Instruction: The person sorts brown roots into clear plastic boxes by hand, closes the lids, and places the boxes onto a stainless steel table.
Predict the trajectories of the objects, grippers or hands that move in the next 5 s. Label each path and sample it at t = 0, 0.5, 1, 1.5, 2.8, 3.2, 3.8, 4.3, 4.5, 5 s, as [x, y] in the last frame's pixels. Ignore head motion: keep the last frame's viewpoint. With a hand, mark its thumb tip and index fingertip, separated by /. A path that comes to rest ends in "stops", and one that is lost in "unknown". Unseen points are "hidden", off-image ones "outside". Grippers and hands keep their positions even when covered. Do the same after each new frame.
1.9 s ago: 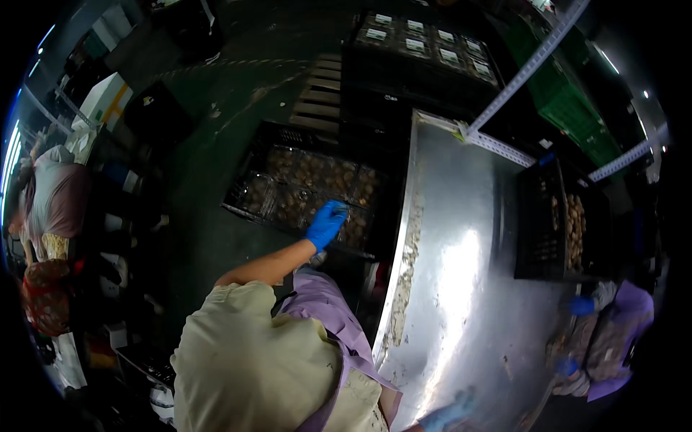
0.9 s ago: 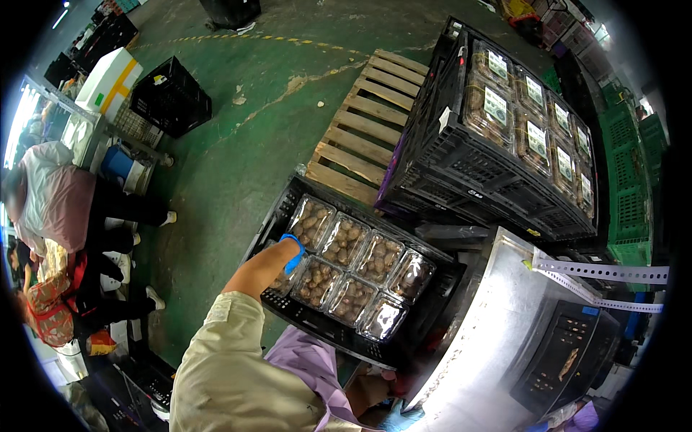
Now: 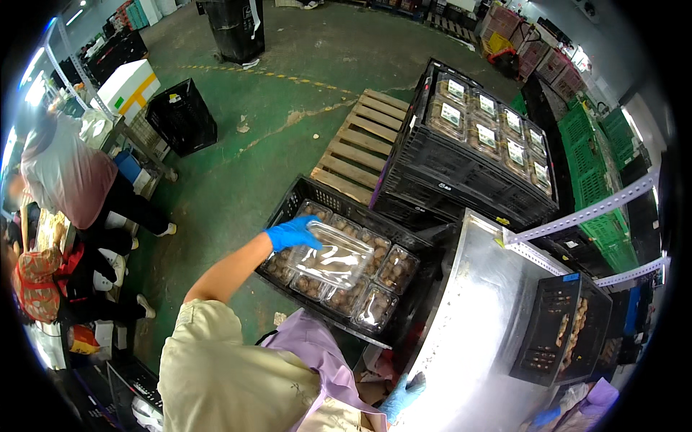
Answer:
clear plastic clamshell box: [331, 255] [415, 411] [411, 422] [407, 418] [400, 425] [398, 429] outside outside outside [427, 430]
left hand: [321, 251]/[324, 230] [431, 398]/[437, 392] [429, 408]/[441, 399] [427, 415]/[435, 403] [412, 420]/[421, 419] outside/[409, 429] outside/[413, 429] [416, 423]/[412, 421] [438, 409]/[435, 409] [401, 405]/[403, 399]
right hand: [406, 376]/[421, 374] [426, 422]/[434, 412] [418, 423]/[434, 420] [418, 414]/[425, 411] [415, 427]/[420, 426] outside [409, 431]/outside outside outside outside

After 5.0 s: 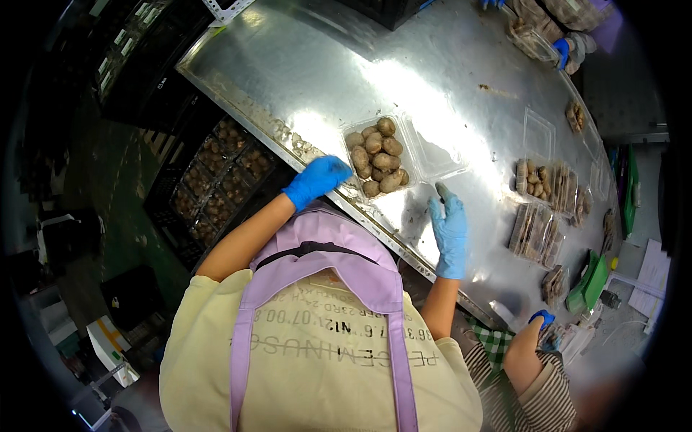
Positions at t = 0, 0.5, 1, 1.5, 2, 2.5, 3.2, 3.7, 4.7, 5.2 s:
clear plastic clamshell box: [398, 152] [385, 153] [377, 155] stops
brown taro root: hidden hidden [362, 158] [381, 164] [381, 180] [378, 179] [376, 124] [376, 103] stops
left hand: [346, 173]/[344, 168] [346, 155]/[344, 145] [354, 147]/[359, 130] [377, 149]/[383, 155] [370, 189]/[388, 172] [365, 188]/[386, 172] [376, 131]/[386, 119] [339, 152]/[360, 148] [382, 204]/[385, 204] [384, 224]/[387, 215]
right hand: [434, 202]/[441, 185] [414, 166]/[433, 159] [365, 165]/[368, 148] [386, 175]/[396, 158] [387, 198]/[397, 188] [385, 198]/[394, 187] [386, 277]/[394, 272] [374, 186]/[377, 165] [372, 216]/[407, 200] [398, 236]/[406, 226]

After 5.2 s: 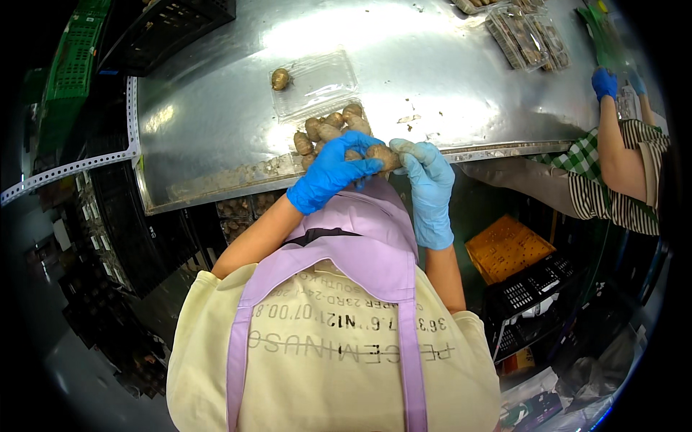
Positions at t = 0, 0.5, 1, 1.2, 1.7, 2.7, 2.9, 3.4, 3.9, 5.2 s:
brown taro root: [382, 158] [378, 155] [377, 165] [377, 165] [376, 163] [370, 153] [370, 158] [372, 153] [320, 93] [319, 64]
brown taro root: [353, 156] [353, 159] [354, 167] [353, 166] [354, 162] [350, 153] [347, 152] [348, 152] [299, 97] [382, 152]
left hand: [380, 163]/[378, 151] [379, 172]/[382, 140] [380, 181]/[384, 148] [378, 181]/[384, 149] [378, 177]/[384, 146] [375, 164]/[378, 137] [372, 162]/[379, 141] [371, 163]/[377, 137] [324, 99]/[323, 80] [379, 161]/[383, 137]
right hand: [402, 160]/[400, 145] [392, 163]/[396, 147] [391, 163]/[396, 156] [394, 158]/[398, 151] [390, 164]/[394, 150] [385, 162]/[389, 153] [389, 154]/[386, 153] [385, 161]/[390, 154] [435, 184]/[434, 182] [401, 162]/[396, 172]

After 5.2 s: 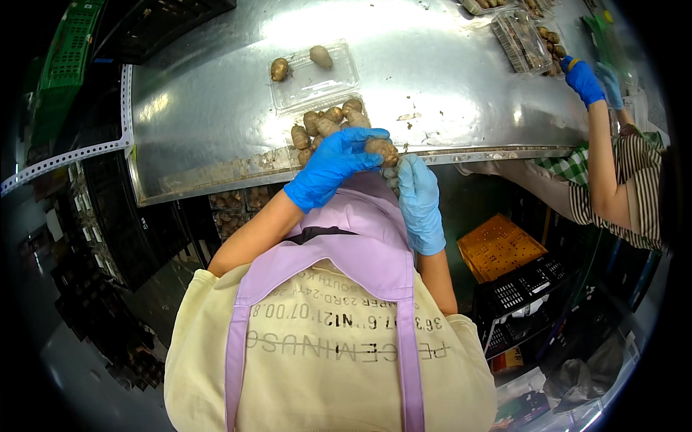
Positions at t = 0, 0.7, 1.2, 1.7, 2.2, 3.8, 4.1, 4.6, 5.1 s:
brown taro root: [382, 150] [384, 151] [378, 153] [381, 161] [383, 164] [378, 158] [376, 150] [382, 158] [301, 78]
left hand: [378, 159]/[383, 135] [384, 153]/[387, 134] [366, 140]/[383, 137] [373, 144]/[380, 148] [378, 149]/[375, 154] [372, 167]/[390, 143] [377, 164]/[383, 135] [377, 167]/[389, 138] [307, 100]/[312, 78]
right hand: [401, 161]/[395, 170] [395, 165]/[394, 173] [415, 171]/[411, 174] [393, 169]/[396, 152] [388, 169]/[391, 161] [391, 162]/[398, 164] [392, 156]/[393, 158] [408, 165]/[404, 168] [437, 210]/[445, 214]

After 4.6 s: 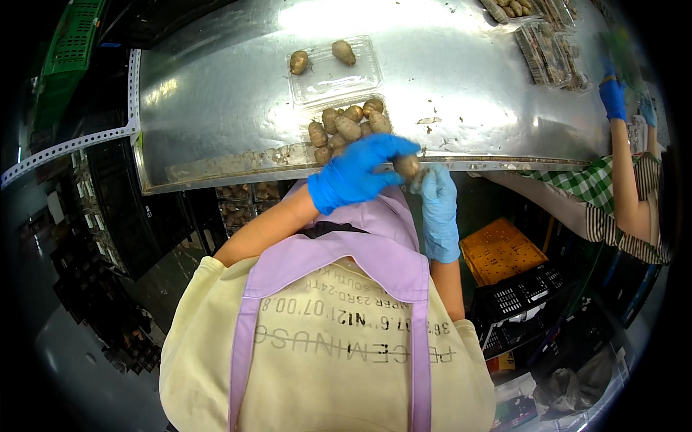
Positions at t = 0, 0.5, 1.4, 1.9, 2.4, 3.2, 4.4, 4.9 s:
brown taro root: [407, 165] [324, 74] [322, 55] stops
brown taro root: [348, 127] [348, 127] [363, 131] [347, 98] [334, 71] stops
brown taro root: [379, 122] [379, 122] [379, 122] [379, 122] [377, 125] [389, 146] [312, 78] [312, 78]
left hand: [396, 172]/[411, 144] [327, 96]/[334, 74] [344, 116]/[363, 116] [350, 106]/[360, 88] [378, 132]/[385, 112] [383, 142]/[385, 129] [377, 149]/[387, 132] [391, 167]/[403, 139]
right hand: [426, 171]/[421, 173] [446, 213]/[453, 218] [422, 176]/[419, 184] [411, 176]/[415, 181] [411, 178]/[412, 187] [397, 159]/[401, 160] [417, 170]/[416, 171] [422, 167]/[416, 169]

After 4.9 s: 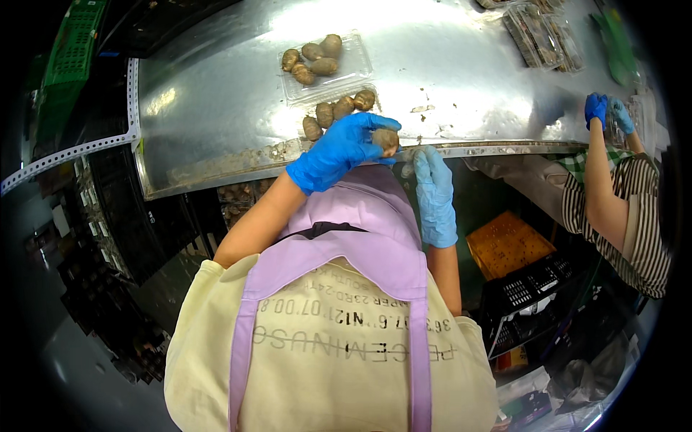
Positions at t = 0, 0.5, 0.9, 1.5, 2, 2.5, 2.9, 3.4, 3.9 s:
brown taro root: [384, 141] [399, 163] [375, 116] [342, 45] stops
brown taro root: hidden hidden hidden [343, 145] [304, 133] [318, 131] [319, 136] [335, 140] [336, 130]
brown taro root: hidden hidden hidden hidden hidden [310, 153] [313, 158] [323, 161] [317, 140]
left hand: [385, 154]/[396, 126] [388, 177]/[410, 146] [369, 133]/[378, 102] [344, 155]/[347, 129] [308, 130]/[322, 116] [313, 124]/[327, 123] [317, 126]/[331, 130] [325, 126]/[347, 136] [338, 144]/[339, 112]
right hand: [418, 154]/[412, 157] [405, 164]/[410, 167] [432, 175]/[436, 170] [379, 143]/[373, 126] [365, 141]/[359, 110] [336, 139]/[340, 114] [340, 133]/[346, 130] [356, 132]/[358, 130] [384, 147]/[384, 141]

